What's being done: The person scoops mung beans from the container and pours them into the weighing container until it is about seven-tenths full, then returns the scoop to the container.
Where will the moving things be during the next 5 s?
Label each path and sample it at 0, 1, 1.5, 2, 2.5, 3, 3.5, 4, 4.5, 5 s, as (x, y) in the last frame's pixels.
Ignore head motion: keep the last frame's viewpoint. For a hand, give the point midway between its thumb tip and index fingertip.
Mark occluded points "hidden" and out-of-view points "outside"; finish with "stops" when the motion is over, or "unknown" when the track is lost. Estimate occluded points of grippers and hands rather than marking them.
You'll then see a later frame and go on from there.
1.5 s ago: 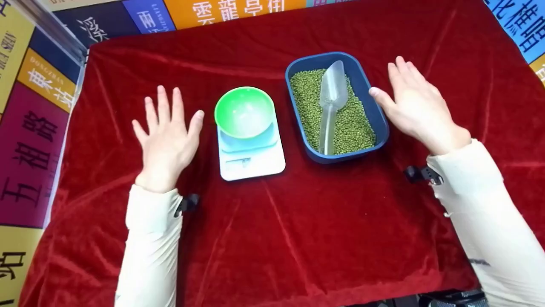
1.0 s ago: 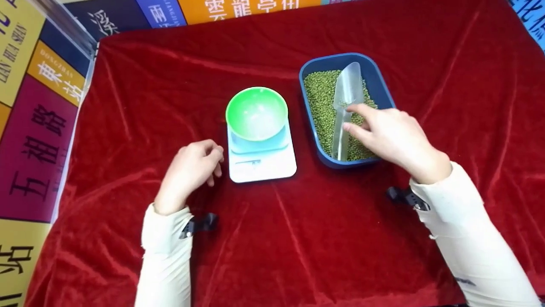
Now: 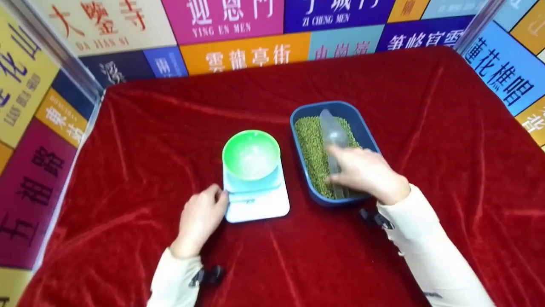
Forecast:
clear plastic scoop: (334, 143) (354, 130) (343, 137) (345, 137) (359, 141) (371, 150) (363, 151) (338, 146) (339, 145) (352, 139)
right hand: (331, 160) (371, 130) (347, 143) (360, 149) (380, 148) (398, 152) (385, 154) (354, 152) (355, 150) (368, 144)

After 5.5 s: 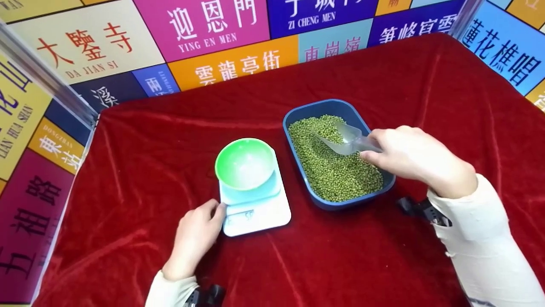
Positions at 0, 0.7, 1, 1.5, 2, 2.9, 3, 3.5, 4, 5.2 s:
clear plastic scoop: (351, 141) (346, 130) (346, 129) (341, 124) (324, 131) (279, 138) (279, 138) (283, 147) (287, 152) (285, 155)
right hand: (372, 149) (369, 141) (369, 139) (364, 135) (349, 139) (309, 145) (311, 144) (318, 150) (318, 151) (317, 156)

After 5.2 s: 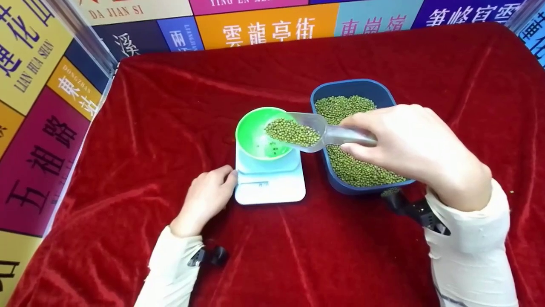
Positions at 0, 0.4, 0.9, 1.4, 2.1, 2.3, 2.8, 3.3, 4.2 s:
clear plastic scoop: (315, 133) (315, 132) (316, 131) (314, 129) (310, 126) (312, 128) (313, 129) (308, 125) (305, 124)
right hand: (350, 138) (347, 138) (343, 135) (342, 135) (349, 130) (349, 129) (346, 129) (341, 127) (338, 127)

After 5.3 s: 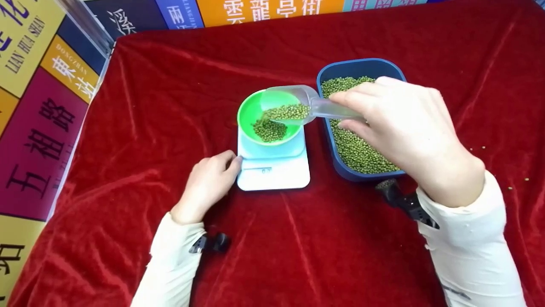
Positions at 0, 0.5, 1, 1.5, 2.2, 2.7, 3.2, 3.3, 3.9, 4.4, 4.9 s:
clear plastic scoop: (307, 106) (304, 105) (303, 100) (295, 94) (297, 95) (302, 97) (341, 89) (344, 90) (370, 82) (379, 93) (381, 105)
right hand: (342, 107) (344, 104) (343, 98) (337, 94) (343, 90) (353, 99) (388, 93) (392, 92) (416, 84) (420, 93) (417, 103)

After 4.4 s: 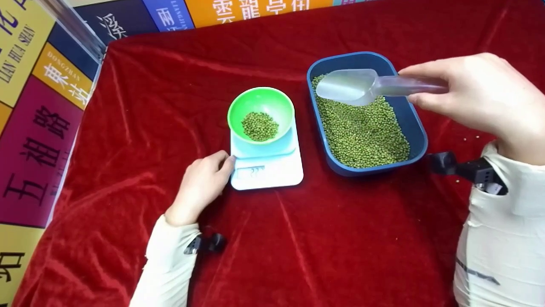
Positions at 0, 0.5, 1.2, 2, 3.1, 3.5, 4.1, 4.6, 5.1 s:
clear plastic scoop: (368, 87) (370, 100) (396, 96) (366, 106) (353, 106) (351, 107) (346, 103) (349, 112) (360, 109)
left hand: (235, 160) (236, 160) (235, 161) (236, 161) (235, 161) (236, 166) (239, 160) (239, 149) (240, 146)
right hand: (408, 86) (406, 96) (435, 88) (394, 109) (371, 114) (369, 118) (366, 117) (369, 124) (381, 121)

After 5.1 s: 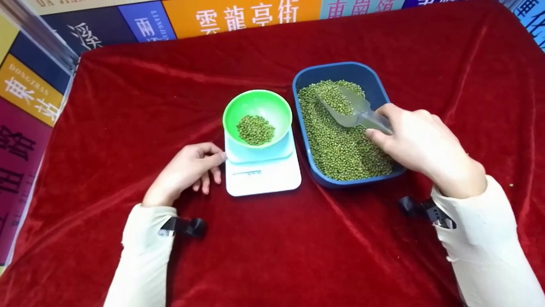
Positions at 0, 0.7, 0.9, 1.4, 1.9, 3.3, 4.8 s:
clear plastic scoop: (354, 110) (353, 99) (350, 90) (345, 81) (329, 97) (314, 108) (290, 105)
right hand: (376, 121) (374, 116) (372, 111) (366, 105) (360, 115) (349, 119) (323, 121)

